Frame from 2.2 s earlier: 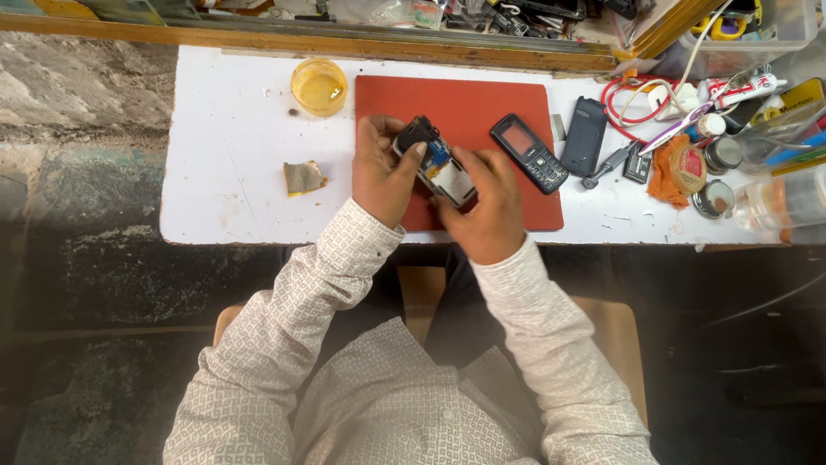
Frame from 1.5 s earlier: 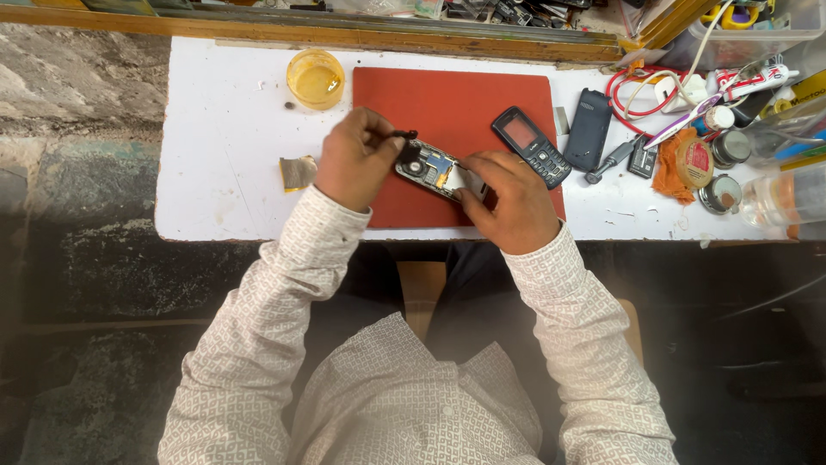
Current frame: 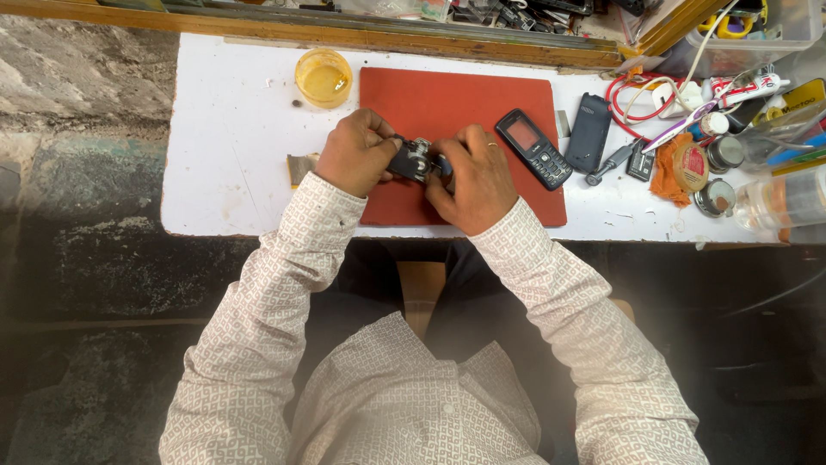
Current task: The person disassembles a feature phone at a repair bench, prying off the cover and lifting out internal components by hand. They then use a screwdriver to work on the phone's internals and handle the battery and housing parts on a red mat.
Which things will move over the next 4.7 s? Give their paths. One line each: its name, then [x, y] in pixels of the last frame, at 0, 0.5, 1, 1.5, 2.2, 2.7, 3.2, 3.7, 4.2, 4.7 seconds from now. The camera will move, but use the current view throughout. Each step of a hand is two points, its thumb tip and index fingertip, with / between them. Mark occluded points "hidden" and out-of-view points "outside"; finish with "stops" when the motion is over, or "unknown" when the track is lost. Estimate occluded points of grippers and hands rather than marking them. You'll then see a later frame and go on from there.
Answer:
opened feature phone body: [430, 163] [412, 147] [406, 139] [404, 129] [398, 138] [403, 136] [415, 146] [407, 152] [413, 156] [420, 158]
small black inner phone cover: [407, 160] [399, 151] [387, 141] [377, 116] [366, 129] [375, 128] [378, 129] [380, 121] [395, 142] [404, 148]
left hand: [397, 140]/[390, 136] [391, 129]/[383, 129] [371, 115]/[366, 110] [381, 99]/[378, 96] [400, 136]/[388, 107] [408, 138]/[399, 105] [413, 142]/[399, 107] [394, 127]/[399, 92] [411, 159]/[416, 114] [414, 170]/[419, 117]
right hand: [436, 179]/[437, 152] [423, 144]/[432, 141] [416, 137]/[423, 134] [422, 123]/[427, 121] [410, 135]/[417, 130] [416, 129]/[423, 130] [430, 134]/[436, 130] [422, 131]/[427, 126] [424, 134]/[430, 130] [428, 141]/[432, 138]

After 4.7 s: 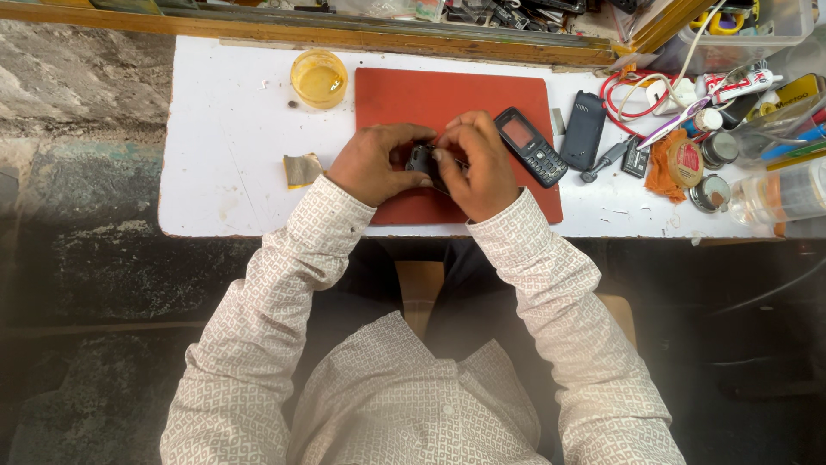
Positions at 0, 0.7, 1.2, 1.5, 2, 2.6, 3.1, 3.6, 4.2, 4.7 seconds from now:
left hand: [430, 182]/[433, 130] [435, 172]/[427, 96] [422, 150]/[412, 115] [419, 182]/[419, 171] [405, 185]/[405, 179] [394, 197]/[407, 173] [412, 196]/[415, 165] [419, 200]/[411, 172] [408, 195]/[407, 178] [410, 173]/[404, 134]
right hand: [442, 153]/[446, 149] [433, 181]/[435, 152] [438, 151]/[444, 144] [429, 145]/[437, 144] [415, 168]/[421, 152] [424, 161]/[425, 154] [426, 158]/[433, 156] [423, 162]/[430, 161] [416, 178]/[436, 171] [407, 177]/[428, 148]

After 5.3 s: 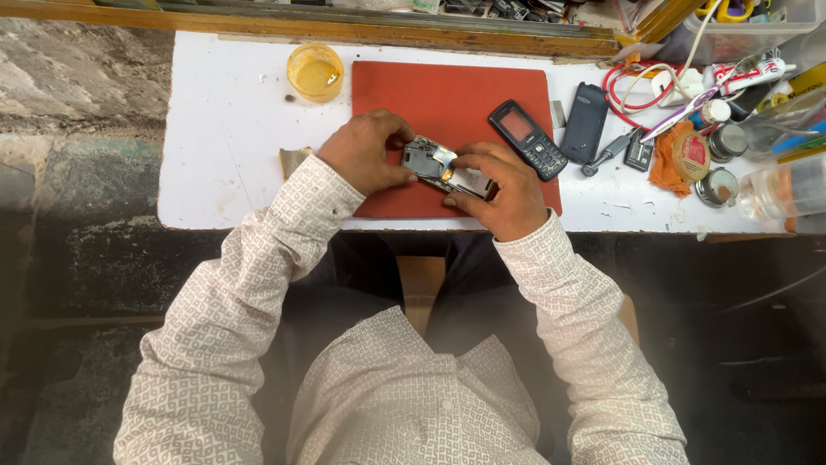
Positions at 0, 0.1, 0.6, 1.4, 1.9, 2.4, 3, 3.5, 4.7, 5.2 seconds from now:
left hand: [416, 180]/[408, 140] [413, 178]/[407, 138] [409, 178]/[411, 137] [403, 173]/[423, 116] [412, 174]/[425, 114] [416, 171]/[425, 134] [414, 173]/[415, 142] [413, 168]/[419, 134] [406, 180]/[424, 158] [395, 191]/[417, 164]

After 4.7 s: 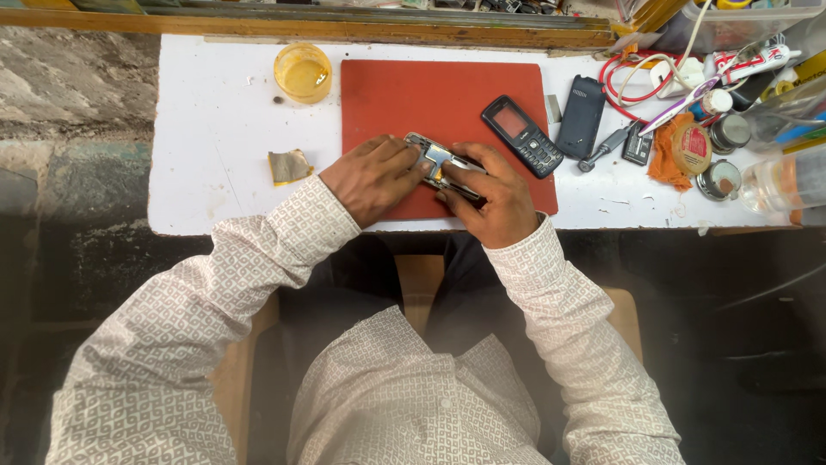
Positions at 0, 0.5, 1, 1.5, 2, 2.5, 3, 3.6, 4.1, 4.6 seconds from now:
opened feature phone body: [440, 167] [435, 172] [438, 166] [428, 193] [452, 237] [446, 239] [443, 244] [420, 194] [437, 195] [436, 217]
small black inner phone cover: hidden hidden [417, 153] [422, 168] [454, 211] [448, 216] [442, 218] [398, 171] [403, 195] [428, 247]
left hand: [404, 183]/[422, 161] [393, 194]/[415, 167] [390, 165]/[385, 134] [419, 183]/[427, 178] [447, 223]/[454, 213] [443, 226]/[449, 209] [442, 227]/[448, 206] [401, 179]/[396, 168] [428, 210]/[429, 195] [423, 185]/[458, 202]
right hand: [441, 196]/[446, 164] [445, 205]/[452, 169] [448, 197]/[457, 166] [428, 232]/[445, 211] [463, 213]/[467, 193] [455, 225]/[456, 206] [449, 223]/[451, 207] [458, 231]/[453, 200] [480, 202]/[491, 178] [454, 212]/[460, 179]

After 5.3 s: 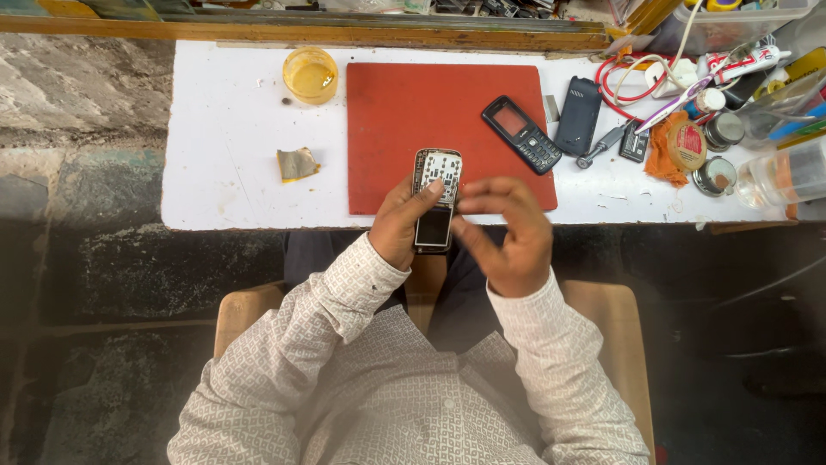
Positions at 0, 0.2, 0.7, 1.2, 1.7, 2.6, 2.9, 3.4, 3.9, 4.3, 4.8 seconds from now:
opened feature phone body: [435, 200] [443, 205] [450, 211] [454, 219] [455, 158] [444, 155] [440, 152] [442, 148] [439, 153] stops
left hand: [435, 180]/[449, 179] [442, 187]/[460, 179] [452, 194]/[460, 186] [450, 211]/[453, 199] [436, 187]/[429, 146] [419, 167]/[427, 134] [421, 162]/[419, 130] [408, 145]/[395, 121] [427, 152]/[426, 139] stops
right hand: [452, 224]/[465, 204] [465, 189]/[474, 171] [466, 190]/[474, 169] [465, 216]/[470, 191] [486, 157]/[493, 142] [454, 163]/[456, 149] [452, 160]/[455, 142] [450, 157]/[451, 139] [449, 157]/[450, 139] [448, 157]/[445, 142] [444, 151]/[441, 142]

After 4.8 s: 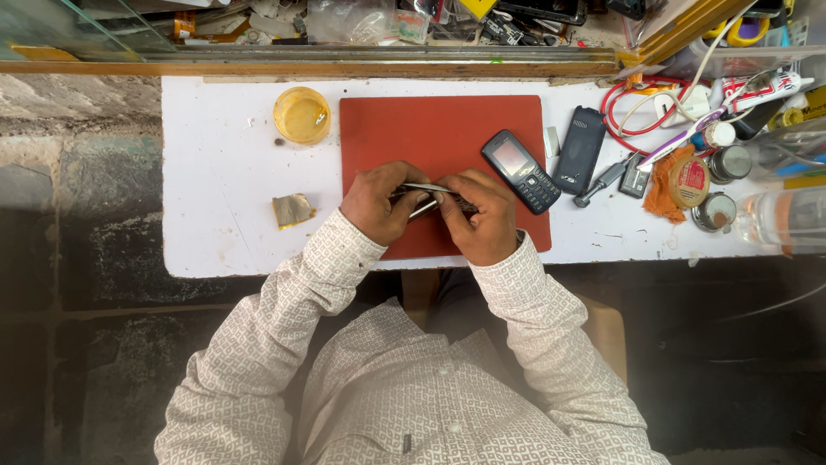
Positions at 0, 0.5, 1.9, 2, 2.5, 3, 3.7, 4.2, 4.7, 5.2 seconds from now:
opened feature phone body: [430, 195] [441, 194] [441, 191] [442, 191] [431, 191] [431, 192] [431, 191] [434, 187] [441, 170] [437, 164]
thin metal pry blade: [551, 141] [551, 141] [560, 112] [565, 108] [433, 177] [432, 178] [428, 178] [431, 184] [523, 185] [450, 192]
left hand: [420, 194]/[420, 182] [423, 187]/[421, 174] [428, 187]/[426, 173] [428, 188]/[426, 173] [424, 190]/[426, 171] [425, 192]/[426, 172] [425, 187]/[426, 174] [426, 178]/[425, 171] [432, 153]/[427, 149] [417, 156]/[426, 142]
right hand: [439, 194]/[436, 185] [504, 177]/[510, 160] [561, 117]/[565, 103] [568, 108]/[566, 86] [459, 183]/[448, 171] [459, 185]/[450, 175] [456, 188]/[447, 180] [449, 188]/[441, 183] [525, 194]/[534, 186] [459, 212]/[446, 198]

